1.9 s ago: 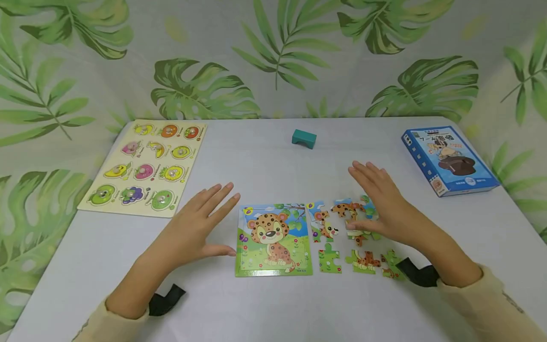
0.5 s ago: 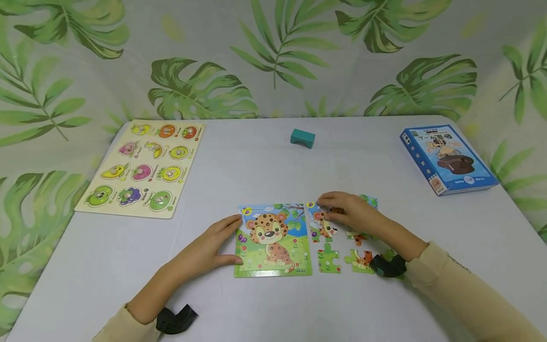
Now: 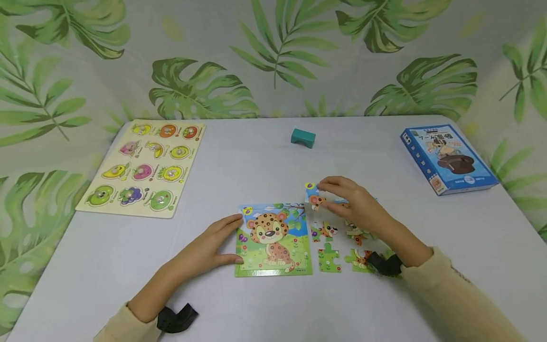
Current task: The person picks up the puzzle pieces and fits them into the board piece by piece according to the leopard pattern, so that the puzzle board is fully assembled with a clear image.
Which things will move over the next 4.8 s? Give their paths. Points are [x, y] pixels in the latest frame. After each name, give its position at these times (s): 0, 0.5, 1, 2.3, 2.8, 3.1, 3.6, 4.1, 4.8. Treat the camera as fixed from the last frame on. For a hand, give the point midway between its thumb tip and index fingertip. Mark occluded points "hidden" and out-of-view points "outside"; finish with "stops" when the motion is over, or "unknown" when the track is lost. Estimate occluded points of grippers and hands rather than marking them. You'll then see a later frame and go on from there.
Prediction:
corner puzzle piece with yellow bee: [315, 196] [267, 224] [255, 219] [251, 213] stops
puzzle piece with spotted leopard forehead: [344, 208] [344, 208] [344, 208] [344, 208] [344, 208] [344, 208] [344, 208] [343, 207] [342, 193]
right hand: [323, 198] [277, 225] [264, 224] [280, 209] [345, 189] [354, 192] [355, 200] [353, 204] [352, 196]

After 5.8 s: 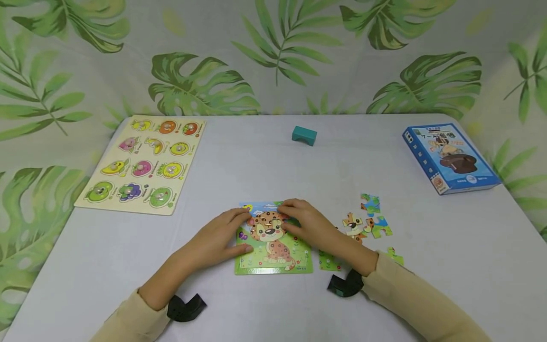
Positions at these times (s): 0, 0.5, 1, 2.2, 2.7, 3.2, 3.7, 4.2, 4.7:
corner puzzle piece with sky and leaves: [370, 202] [370, 202] [370, 202] [370, 202] [370, 202] [370, 202] [369, 202] [371, 200] [341, 201]
right hand: [282, 216] [279, 215] [277, 218] [379, 191] [378, 196] [377, 198] [376, 201] [377, 199] [348, 202]

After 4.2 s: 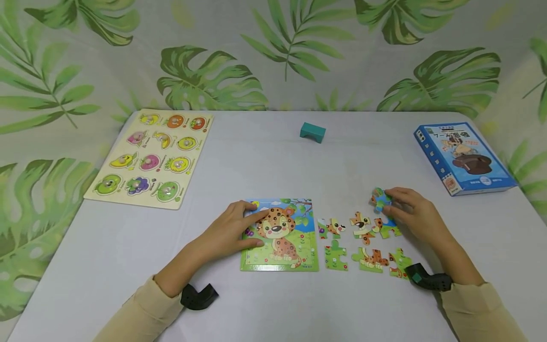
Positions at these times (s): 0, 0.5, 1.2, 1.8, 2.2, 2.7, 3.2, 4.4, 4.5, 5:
corner puzzle piece with sky and leaves: [380, 199] [351, 201] [297, 213] stops
left hand: [271, 226] [272, 228] [292, 237] [293, 233] [291, 231] [263, 224] [251, 229] [251, 229] unknown
right hand: [386, 199] [357, 202] [303, 213] [301, 214] [298, 217] [316, 206] [341, 216] [337, 227] stops

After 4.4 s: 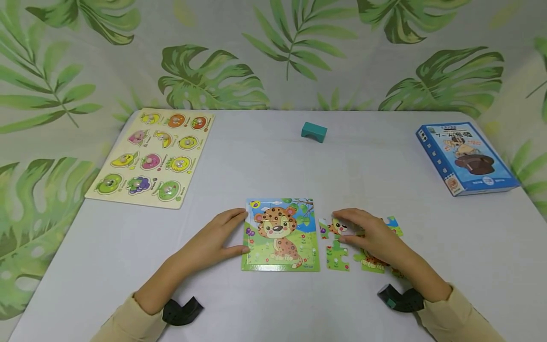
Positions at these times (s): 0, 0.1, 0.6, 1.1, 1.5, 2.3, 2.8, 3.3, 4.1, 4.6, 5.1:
puzzle piece with purple flowers and eye: [332, 228] [331, 228] [333, 225] [307, 228] [268, 235] [263, 231] stops
right hand: [339, 227] [338, 228] [339, 227] [313, 229] [276, 235] [267, 232] [276, 231] [341, 220] [371, 223] [367, 227] [361, 227]

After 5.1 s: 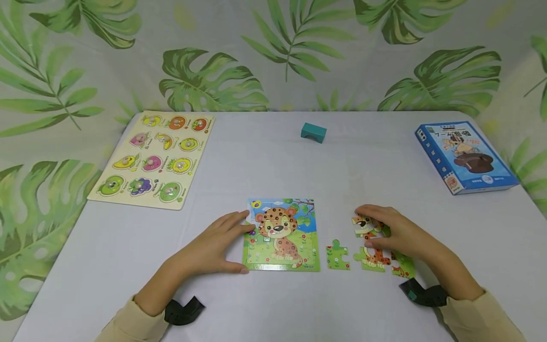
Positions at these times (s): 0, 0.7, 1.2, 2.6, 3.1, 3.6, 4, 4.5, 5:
puzzle piece with leopard nose: [364, 225] [351, 218] [297, 231] [280, 231] stops
right hand: [361, 226] [350, 218] [299, 229] [286, 233] [351, 215] [389, 216] [389, 218] [386, 223] [383, 227]

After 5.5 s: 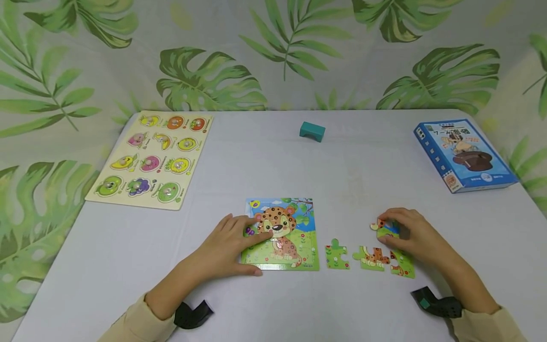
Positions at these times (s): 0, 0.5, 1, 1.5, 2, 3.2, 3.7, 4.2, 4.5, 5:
blue-green puzzle piece with leopard cheek: [386, 228] [364, 224] [309, 228] [301, 230] stops
right hand: [381, 228] [360, 224] [305, 229] [294, 231] [296, 232] [343, 244] [340, 250] [340, 254] [342, 256] [335, 253]

